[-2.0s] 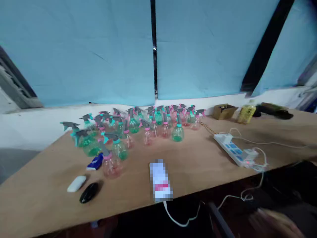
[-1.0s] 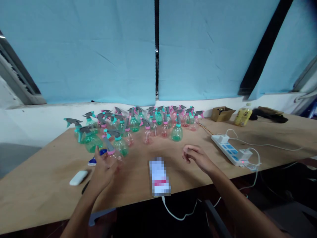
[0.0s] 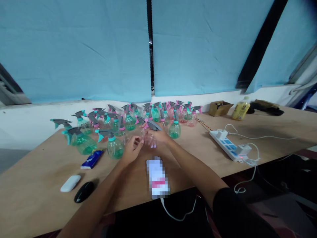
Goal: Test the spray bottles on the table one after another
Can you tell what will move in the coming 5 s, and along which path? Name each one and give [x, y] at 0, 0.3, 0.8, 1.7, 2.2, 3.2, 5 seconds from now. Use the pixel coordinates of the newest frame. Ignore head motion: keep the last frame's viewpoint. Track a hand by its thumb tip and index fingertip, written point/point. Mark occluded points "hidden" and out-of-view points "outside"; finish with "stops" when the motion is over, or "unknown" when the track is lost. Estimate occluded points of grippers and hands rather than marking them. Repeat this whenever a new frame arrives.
pink spray bottle with grey head: [152, 136] [152, 139] [154, 142] [153, 143] [153, 143] [154, 142] [187, 133]
left hand: [143, 142]/[142, 139] [141, 143]/[140, 145] [141, 145]/[141, 147] [142, 145]/[143, 149] [142, 145]/[143, 149] [142, 146]/[143, 149] [141, 141]/[146, 139]
right hand: [148, 132]/[143, 127] [147, 134]/[142, 130] [150, 136]/[146, 136] [149, 136]/[146, 137] [149, 136]/[147, 137] [149, 134]/[147, 133] [171, 128]/[181, 119]

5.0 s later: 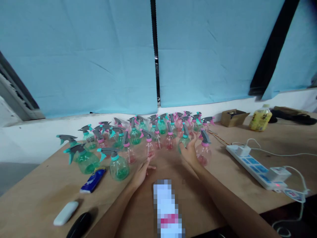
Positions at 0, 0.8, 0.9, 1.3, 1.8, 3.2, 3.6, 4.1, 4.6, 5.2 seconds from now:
green spray bottle with grey head: [184, 141] [169, 155] [166, 156] [162, 159] [163, 158] [162, 160] [162, 160] [165, 158] [181, 143] [185, 141]
left hand: [149, 159]/[154, 156] [145, 153]/[152, 150] [144, 153]/[152, 151] [149, 158]/[151, 159] [151, 159]/[152, 161] [152, 160]/[153, 163] stops
right hand: [181, 143]/[192, 133] [163, 146]/[163, 146] [159, 148]/[159, 147] [156, 154]/[154, 154] [158, 152]/[153, 150] [157, 153]/[151, 151] [157, 153]/[151, 152] [159, 150]/[156, 151] [178, 145]/[184, 134] [181, 142]/[188, 134]

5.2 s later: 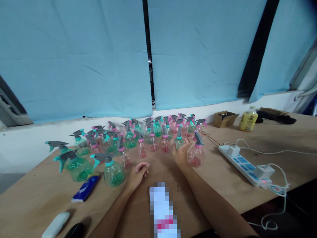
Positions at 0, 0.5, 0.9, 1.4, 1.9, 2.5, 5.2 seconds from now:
pink spray bottle with grey head: [165, 142] [165, 142] [165, 141] [163, 143] [159, 151] [160, 159] [160, 164]
right hand: [176, 144]/[182, 137] [163, 152]/[163, 139] [162, 152]/[164, 139] [162, 152]/[163, 139] [156, 148]/[167, 139] [155, 151]/[154, 151] [154, 157]/[154, 159]

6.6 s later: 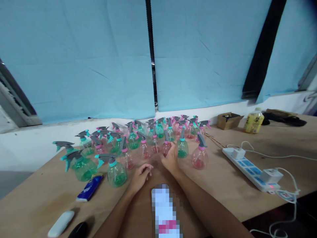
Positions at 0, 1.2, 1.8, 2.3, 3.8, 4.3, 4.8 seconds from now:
pink spray bottle with grey head: [155, 142] [155, 142] [155, 142] [155, 143] [160, 157] stops
right hand: [164, 153]/[169, 142] [158, 159]/[156, 148] [154, 153]/[151, 144] [154, 153]/[152, 142] [154, 150]/[151, 148] stops

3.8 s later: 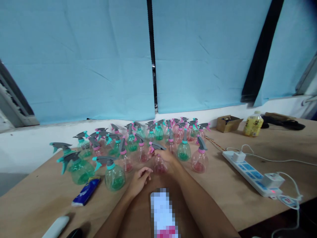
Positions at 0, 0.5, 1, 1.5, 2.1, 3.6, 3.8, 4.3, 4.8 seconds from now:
pink spray bottle with grey head: [159, 160] [159, 160] [159, 161] [159, 161] [158, 162] [156, 150] [156, 149] stops
right hand: [154, 152]/[150, 150] [153, 153]/[149, 149] [153, 153]/[149, 152] [153, 155]/[149, 153] [154, 155]/[149, 154] [155, 152]/[159, 142] [156, 150]/[160, 142] [156, 151]/[159, 144] [141, 152]/[137, 148]

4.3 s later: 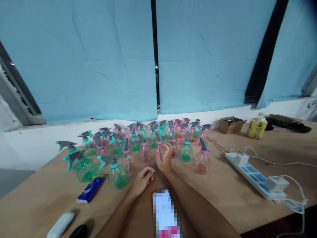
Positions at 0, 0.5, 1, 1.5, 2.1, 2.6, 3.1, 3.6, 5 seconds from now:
pink spray bottle with grey head: [145, 151] [145, 151] [144, 153] [151, 160] [155, 163] [155, 162] [155, 163] [155, 164] [152, 158]
left hand: [153, 170]/[155, 174] [151, 169]/[152, 172] [150, 169]/[150, 171] [146, 167]/[145, 172] [148, 167]/[147, 172] [150, 168]/[149, 175] [150, 168]/[149, 176] [150, 168]/[149, 176] [153, 171]/[155, 175]
right hand: [159, 151]/[162, 144] [144, 152]/[140, 148] [144, 153]/[148, 145] [148, 153]/[149, 140] [150, 155]/[147, 152] [151, 155]/[145, 152] unknown

